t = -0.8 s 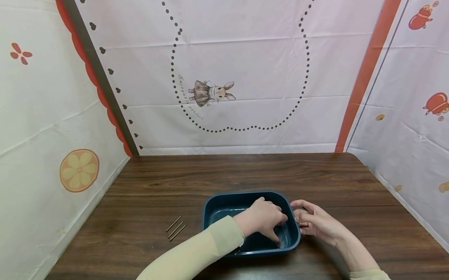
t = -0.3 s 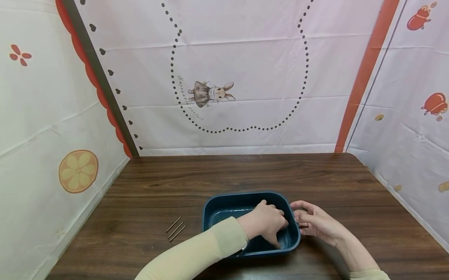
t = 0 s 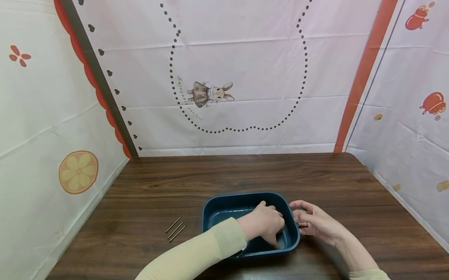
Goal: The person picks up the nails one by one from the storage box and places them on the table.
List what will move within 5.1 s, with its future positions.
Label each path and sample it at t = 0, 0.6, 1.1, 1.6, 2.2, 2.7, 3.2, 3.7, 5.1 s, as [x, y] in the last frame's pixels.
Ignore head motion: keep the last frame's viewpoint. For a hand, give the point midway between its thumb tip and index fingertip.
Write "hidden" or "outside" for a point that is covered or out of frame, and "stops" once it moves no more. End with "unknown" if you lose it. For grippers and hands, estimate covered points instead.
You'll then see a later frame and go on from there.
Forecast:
thin metal nail: hidden hidden [277, 239] [275, 236] [276, 236] [275, 232] [270, 227] hidden [239, 191]
left hand: [277, 244] [275, 240] [273, 239] [270, 241] [271, 242] [271, 239] [262, 233] [255, 229] [226, 196]

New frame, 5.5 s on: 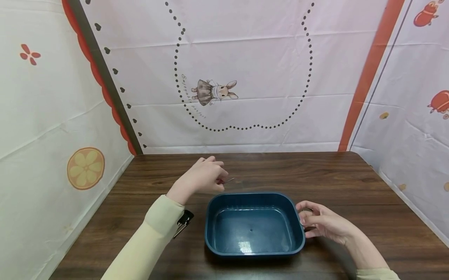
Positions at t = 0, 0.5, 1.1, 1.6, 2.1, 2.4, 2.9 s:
thin metal nail: [227, 180] [209, 182] [189, 189] [177, 201] [177, 207] [177, 211] [176, 215]
left hand: [214, 186] [197, 189] [177, 196] [169, 209] [167, 213] [169, 218] [168, 222]

